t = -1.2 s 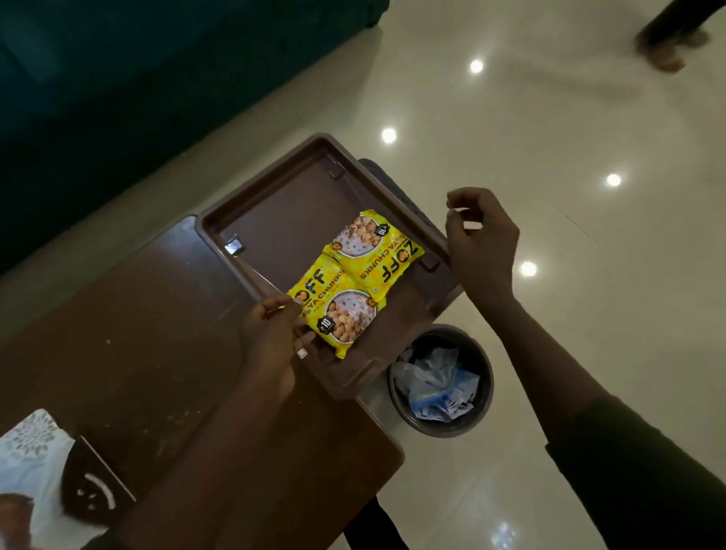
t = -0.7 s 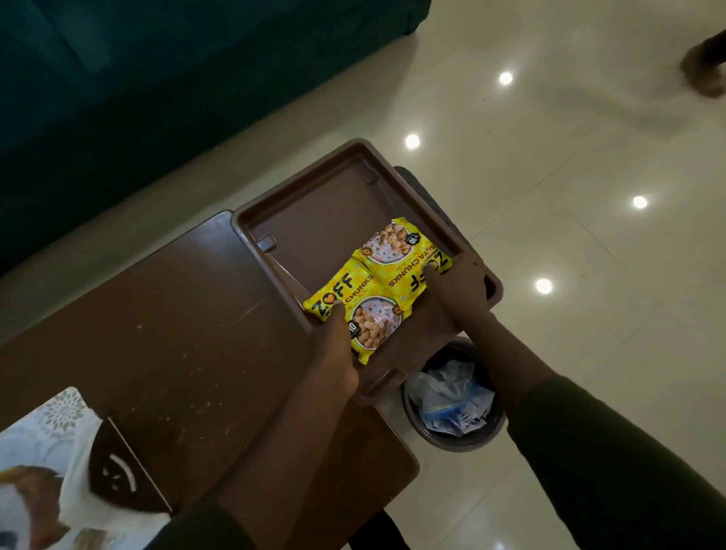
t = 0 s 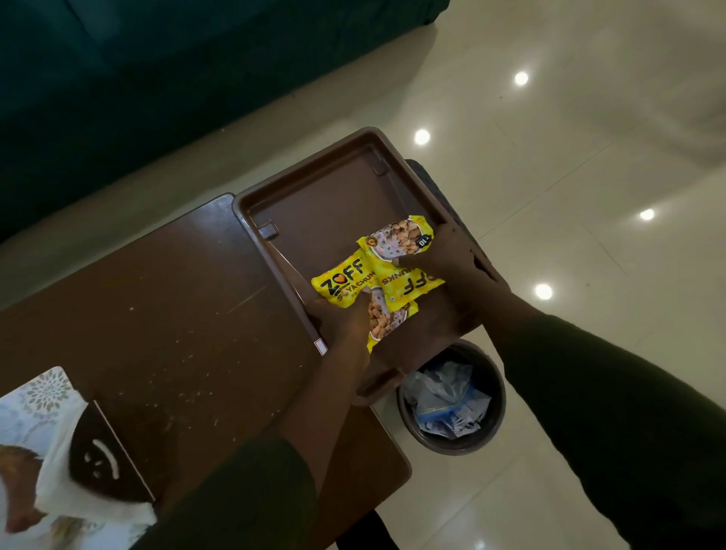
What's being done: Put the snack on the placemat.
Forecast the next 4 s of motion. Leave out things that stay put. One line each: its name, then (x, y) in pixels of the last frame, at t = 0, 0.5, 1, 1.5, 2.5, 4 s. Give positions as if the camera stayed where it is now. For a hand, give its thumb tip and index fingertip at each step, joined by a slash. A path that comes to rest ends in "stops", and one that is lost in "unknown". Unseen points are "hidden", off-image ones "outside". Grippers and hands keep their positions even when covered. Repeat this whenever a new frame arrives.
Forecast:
yellow Zoff soya chunks packet: (362, 298) (317, 296) (174, 362) outside outside outside
yellow Zoff soya chunks packet: (402, 261) (405, 240) (238, 231) outside outside outside
left hand: (368, 290)/(332, 298) (320, 293)/(301, 278) (182, 350)/(155, 338) outside outside outside
right hand: (394, 258)/(432, 237) (408, 242)/(410, 211) (264, 228)/(254, 195) outside outside outside

